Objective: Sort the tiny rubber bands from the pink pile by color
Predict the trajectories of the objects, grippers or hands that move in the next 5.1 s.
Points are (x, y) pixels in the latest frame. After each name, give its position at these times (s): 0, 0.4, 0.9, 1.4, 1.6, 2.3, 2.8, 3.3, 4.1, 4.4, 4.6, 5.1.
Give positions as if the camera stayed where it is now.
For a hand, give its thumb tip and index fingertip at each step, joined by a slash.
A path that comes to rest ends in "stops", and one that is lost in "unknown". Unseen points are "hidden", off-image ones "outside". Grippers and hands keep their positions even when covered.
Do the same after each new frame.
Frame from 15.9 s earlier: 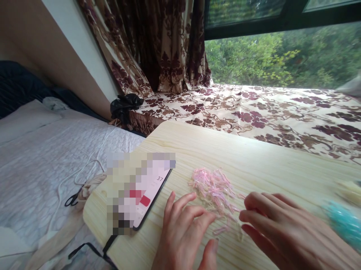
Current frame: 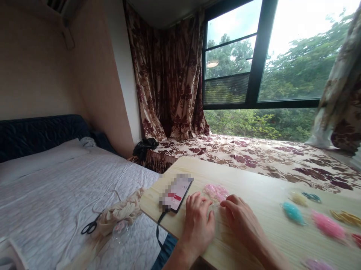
tiny purple rubber band: hidden hidden hidden hidden hidden hidden hidden (220, 211) (238, 205) (309, 240) (346, 267) outside
right hand: (227, 205)/(220, 207) (222, 204)/(217, 205) (231, 208)/(219, 205) (231, 211)/(217, 209) (232, 212)/(219, 211) (233, 211)/(220, 214) (232, 209)/(218, 210) (222, 209)/(219, 211) (239, 204)/(239, 209) (311, 242)/(309, 241) (348, 269)/outside outside

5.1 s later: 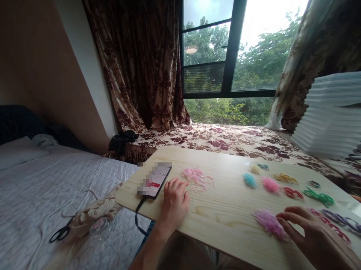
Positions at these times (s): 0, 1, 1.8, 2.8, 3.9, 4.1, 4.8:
tiny pale yellow rubber band: hidden hidden (199, 187) hidden (259, 164) hidden hidden
right hand: (275, 216)/(275, 218) (213, 191)/(200, 190) (202, 184)/(201, 191) unknown

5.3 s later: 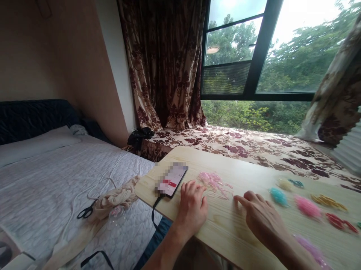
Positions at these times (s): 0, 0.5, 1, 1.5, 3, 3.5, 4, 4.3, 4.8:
tiny pink rubber band: (235, 201) (233, 208) stops
tiny pink rubber band: hidden (223, 201) (231, 205) (228, 210) stops
right hand: (251, 209)/(236, 206) (242, 208)/(223, 202) (250, 211)/(229, 204) (245, 210)/(224, 203) unknown

